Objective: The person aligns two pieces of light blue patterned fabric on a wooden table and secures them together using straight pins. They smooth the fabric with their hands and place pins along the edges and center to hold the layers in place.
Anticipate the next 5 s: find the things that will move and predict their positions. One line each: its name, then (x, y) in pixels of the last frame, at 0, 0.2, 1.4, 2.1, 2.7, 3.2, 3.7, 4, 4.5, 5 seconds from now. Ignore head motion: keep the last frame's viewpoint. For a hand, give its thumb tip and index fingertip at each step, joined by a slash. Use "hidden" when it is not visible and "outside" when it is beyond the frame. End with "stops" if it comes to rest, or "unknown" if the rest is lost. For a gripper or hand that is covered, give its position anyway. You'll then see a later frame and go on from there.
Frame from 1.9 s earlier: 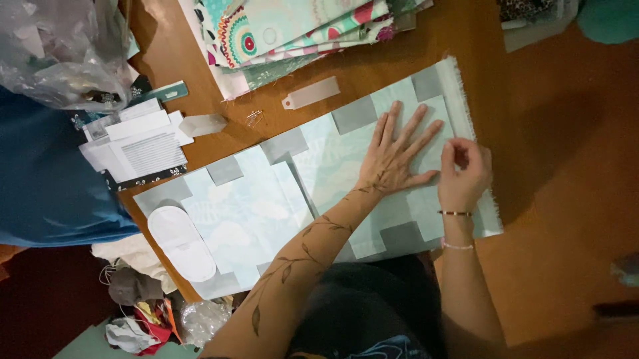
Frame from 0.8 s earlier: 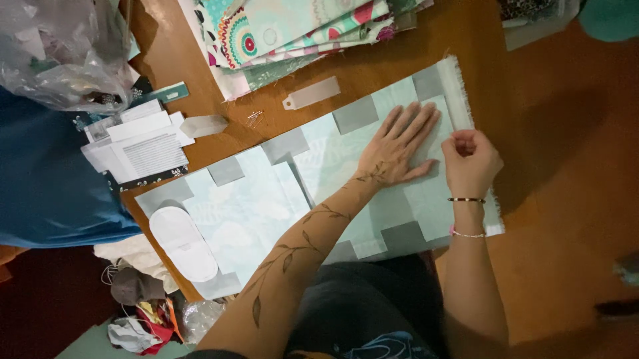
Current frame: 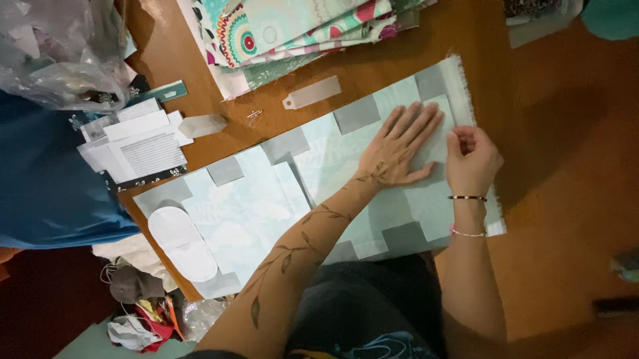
left hand: (436, 164)/(442, 115) (435, 164)/(441, 115) (439, 165)/(452, 122) (439, 166)/(446, 117) (436, 165)/(451, 126) (435, 166)/(438, 120) (433, 162)/(436, 114) (434, 160)/(436, 113) (435, 163)/(442, 124) (436, 165)/(446, 121)
right hand: (452, 138)/(455, 135) (448, 133)/(452, 132) (467, 127)/(472, 128) (455, 132)/(469, 133) (453, 128)/(457, 126) (473, 118)/(478, 116) (440, 139)/(453, 121) (441, 138)/(452, 121) (458, 138)/(465, 131) (450, 141)/(454, 122)

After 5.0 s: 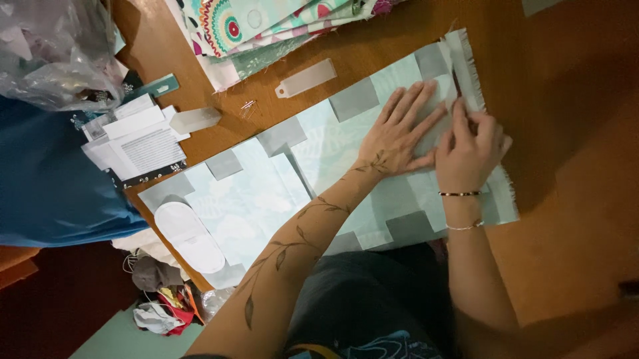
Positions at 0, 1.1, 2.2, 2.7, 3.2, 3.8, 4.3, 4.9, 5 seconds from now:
straight pin: hidden hidden hidden (251, 104) (313, 131) (416, 176) (477, 198) (496, 205) (502, 208)
left hand: (441, 151)/(449, 103) (440, 143)/(451, 103) (446, 154)/(451, 99) (448, 160)/(451, 101) (449, 156)/(446, 95) (449, 159)/(463, 106) (459, 169)/(474, 123) (462, 191)/(478, 182) (462, 189)/(482, 184)
right hand: (455, 124)/(459, 103) (407, 175)/(436, 146) (417, 170)/(437, 154) (257, 115)/(261, 96) (285, 97)/(287, 90) (443, 176)/(436, 176) (483, 204)/(481, 204) (504, 198)/(504, 197) (507, 195)/(507, 196)

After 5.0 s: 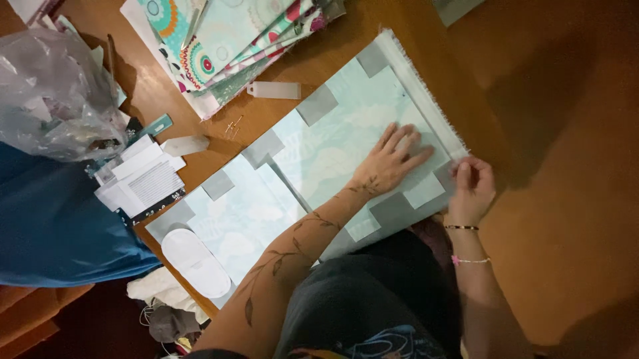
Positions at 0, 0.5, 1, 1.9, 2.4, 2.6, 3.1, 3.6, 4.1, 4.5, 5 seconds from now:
straight pin: (453, 166) (444, 158) (444, 156) (439, 148) stops
left hand: (414, 157)/(430, 149) (416, 162)/(434, 150) (408, 162)/(433, 148) (410, 162)/(428, 146) (414, 165)/(431, 148) (416, 168)/(432, 148) (412, 168)/(414, 158) (411, 167)/(399, 144) (329, 202)/(311, 169) (319, 220)/(288, 171) (323, 220)/(289, 172)
right hand: (463, 159)/(464, 160) (445, 162)/(449, 158) (447, 164)/(448, 159) (440, 156)/(442, 153) (440, 150)/(459, 155) (447, 158)/(461, 159) (384, 128)/(373, 104) (383, 126)/(374, 104) (387, 121)/(378, 100) (383, 119)/(368, 104) (252, 112)/(248, 104)

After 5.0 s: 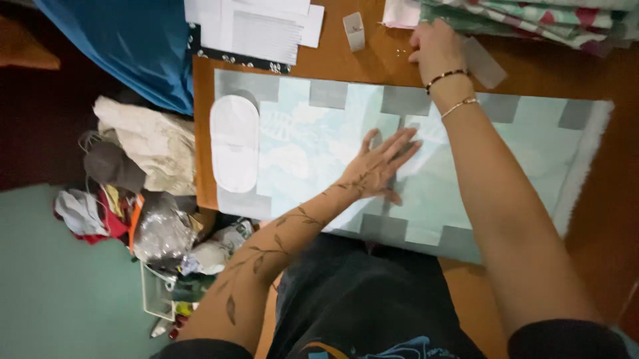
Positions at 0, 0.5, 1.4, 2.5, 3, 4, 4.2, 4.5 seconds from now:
straight pin: (412, 52) (444, 94) (403, 147) (405, 140) stops
straight pin: hidden hidden hidden hidden hidden (417, 65) (505, 137) hidden
left hand: (398, 204)/(418, 143) (398, 204)/(413, 137) (397, 145)/(404, 126) (398, 146)/(407, 129) (398, 150)/(403, 131) (398, 148)/(405, 128) (420, 163)/(435, 144) (457, 202)/(483, 169)
right hand: (413, 55)/(417, 45) (446, 95)/(445, 93) (406, 148)/(409, 146) (404, 144)/(406, 144) (406, 143)/(408, 142) (418, 69)/(418, 71) (502, 147)/(510, 130) (535, 171)/(555, 147)

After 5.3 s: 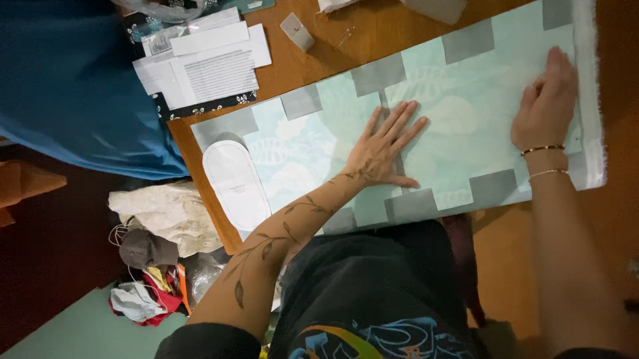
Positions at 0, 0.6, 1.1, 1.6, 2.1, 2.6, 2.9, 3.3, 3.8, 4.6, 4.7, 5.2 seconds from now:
light blue notched pattern piece: (481, 115) (481, 115) (481, 115) (481, 115) (481, 115) (468, 123) (460, 127) (444, 145) (373, 175) stops
straight pin: hidden hidden hidden hidden hidden hidden hidden hidden hidden (350, 35) (355, 33) (361, 25)
left hand: (420, 189)/(426, 119) (406, 190)/(425, 120) (406, 191)/(422, 128) (408, 186)/(400, 157) (406, 186)/(400, 165) (408, 186)/(400, 168) (407, 185)/(400, 166) (407, 187)/(399, 167) (407, 186)/(407, 158) (404, 196)/(406, 165) (405, 197)/(407, 164) (403, 191)/(407, 162)
right hand: (536, 84)/(549, 58) (410, 175)/(414, 174) (407, 183)/(414, 181) (407, 182)/(412, 180) (407, 181)/(412, 179) (407, 176)/(411, 175) (408, 176)/(409, 176) (406, 174)/(409, 173) (415, 161)/(421, 159) (353, 31)/(361, 27) (358, 26)/(364, 27) (365, 23)/(367, 25)

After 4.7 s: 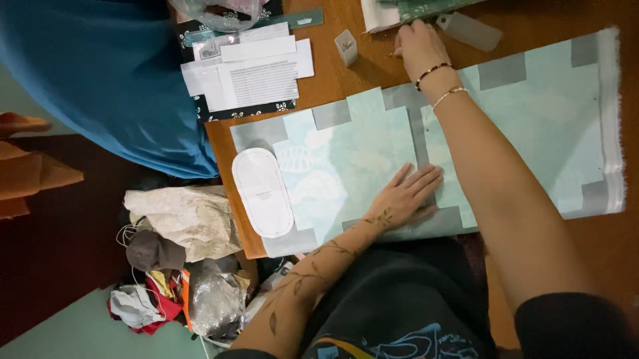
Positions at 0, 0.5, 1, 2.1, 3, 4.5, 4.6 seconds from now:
straight pin: (394, 53) (403, 45) (572, 66) (501, 55) (545, 115) (534, 141) (535, 138)
left hand: (437, 207)/(442, 175) (435, 202)/(442, 174) (463, 177)/(452, 173) (507, 109)/(485, 75) (511, 152)/(508, 116) (473, 190)/(469, 162) (478, 189)/(474, 160)
right hand: (398, 46)/(403, 48) (408, 43)/(409, 46) (577, 63)/(575, 60) (506, 55)/(505, 53) (573, 110)/(569, 113) (539, 142)/(538, 141) (541, 140)/(541, 139)

